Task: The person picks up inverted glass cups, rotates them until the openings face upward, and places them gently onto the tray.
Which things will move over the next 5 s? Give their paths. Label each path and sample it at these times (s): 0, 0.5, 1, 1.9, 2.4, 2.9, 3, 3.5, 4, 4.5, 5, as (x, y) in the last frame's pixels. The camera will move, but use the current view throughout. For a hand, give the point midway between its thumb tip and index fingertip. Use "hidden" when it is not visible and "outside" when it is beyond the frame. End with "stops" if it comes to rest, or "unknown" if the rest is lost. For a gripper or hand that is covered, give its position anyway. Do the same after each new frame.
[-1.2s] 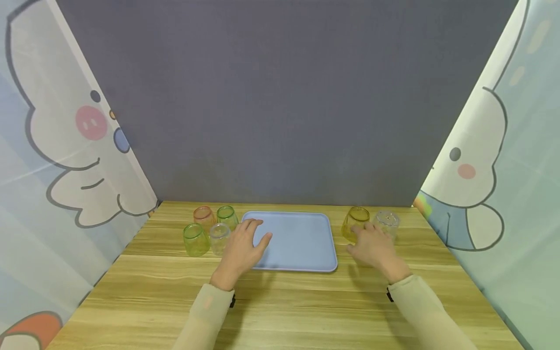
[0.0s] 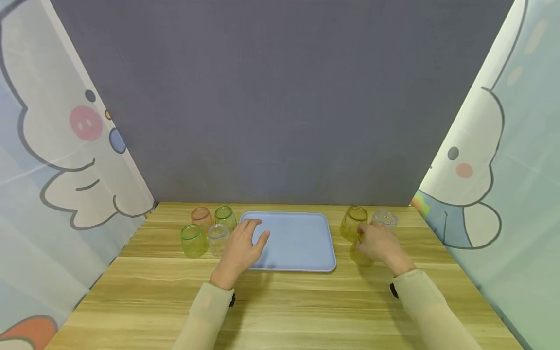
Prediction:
small amber glass cup: (362, 250) (357, 246) (351, 239) (342, 229) (337, 224) (330, 221) (328, 221) (320, 220) (316, 219) (311, 221) (307, 222)
left hand: (264, 230) (265, 230) (265, 228) (263, 223) (260, 219) (262, 219) (264, 219) (267, 220) (269, 220) (272, 221) (274, 220)
right hand: (362, 244) (361, 240) (359, 235) (354, 223) (351, 218) (344, 216) (342, 215) (334, 216) (328, 216) (325, 218) (321, 219)

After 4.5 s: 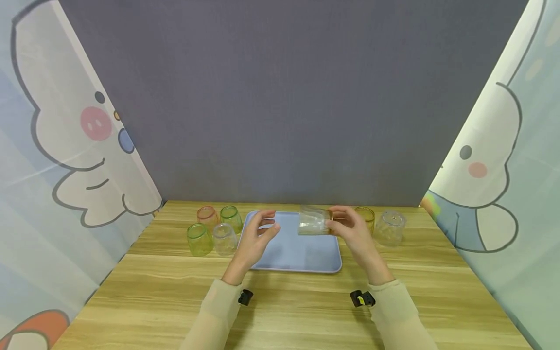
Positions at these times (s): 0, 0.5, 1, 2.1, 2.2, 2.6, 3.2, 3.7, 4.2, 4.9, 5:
small amber glass cup: (315, 222) (311, 223) (308, 225) (300, 227) (300, 227) (300, 228) (296, 230) (292, 229) (288, 225) (281, 219) (279, 218)
right hand: (329, 219) (325, 220) (322, 222) (313, 226) (312, 226) (312, 226) (309, 228) (306, 227) (312, 225) (326, 221) (328, 220)

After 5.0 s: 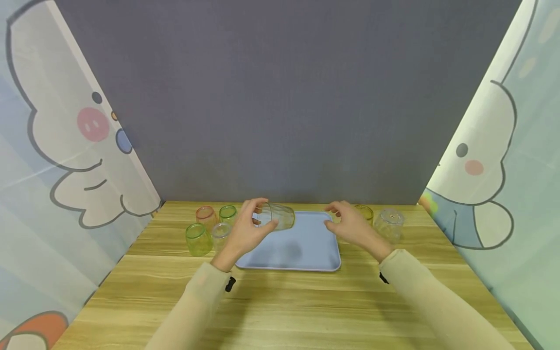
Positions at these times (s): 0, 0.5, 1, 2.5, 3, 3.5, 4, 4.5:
small amber glass cup: (278, 217) (273, 214) (266, 210) (256, 212) stops
large textured amber glass cup: (363, 216) (363, 216) (363, 216) (363, 216) (363, 216) (355, 225) stops
left hand: (272, 213) (270, 211) (264, 208) (260, 208) stops
right hand: (326, 218) (336, 218) (342, 216) (353, 211) stops

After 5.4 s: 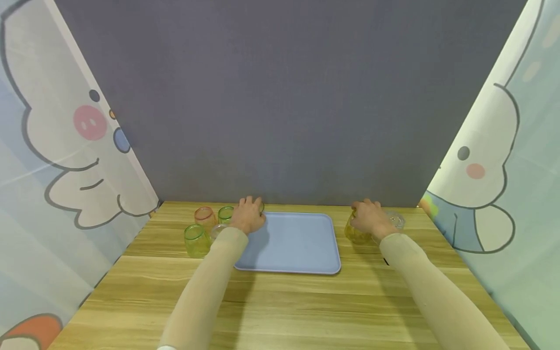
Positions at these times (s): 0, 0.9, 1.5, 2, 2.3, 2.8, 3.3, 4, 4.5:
large textured amber glass cup: (357, 227) (356, 226) (357, 226) (356, 227) (354, 227) (351, 226) (349, 226) (340, 224) (334, 224)
left hand: (260, 208) (257, 208) (255, 205) (260, 208) (261, 212) (261, 218) (262, 220) (262, 217) (263, 213)

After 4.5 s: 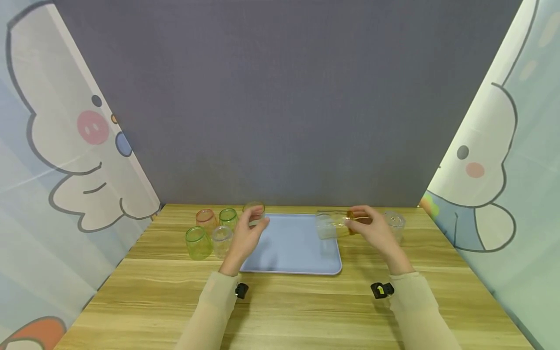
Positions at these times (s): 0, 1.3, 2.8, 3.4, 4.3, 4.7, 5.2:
large textured amber glass cup: (335, 225) (323, 221) (310, 224) (309, 225) (306, 226) (304, 226) (301, 226)
left hand: (264, 214) (272, 214) (285, 219) stops
right hand: (350, 217) (340, 216) (327, 219) (326, 219) (324, 221) (322, 222) (317, 220)

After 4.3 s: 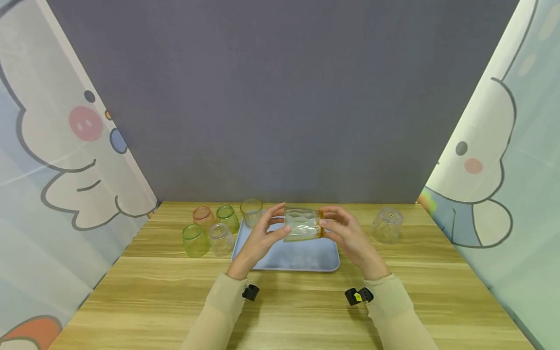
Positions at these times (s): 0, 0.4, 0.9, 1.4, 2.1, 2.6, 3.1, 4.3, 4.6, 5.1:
large textured amber glass cup: (304, 224) (302, 224) (299, 224) (295, 222) (286, 219) (277, 220) (270, 219) (257, 224) (254, 226) (252, 228)
left hand: (287, 218) (286, 218) (283, 218) (280, 215) (274, 212) (272, 215) (268, 217) (260, 221) (258, 222) (254, 224)
right hand: (322, 219) (320, 220) (315, 218) (314, 216) (327, 213) (335, 215) (341, 216) (364, 209) (370, 210) (378, 211)

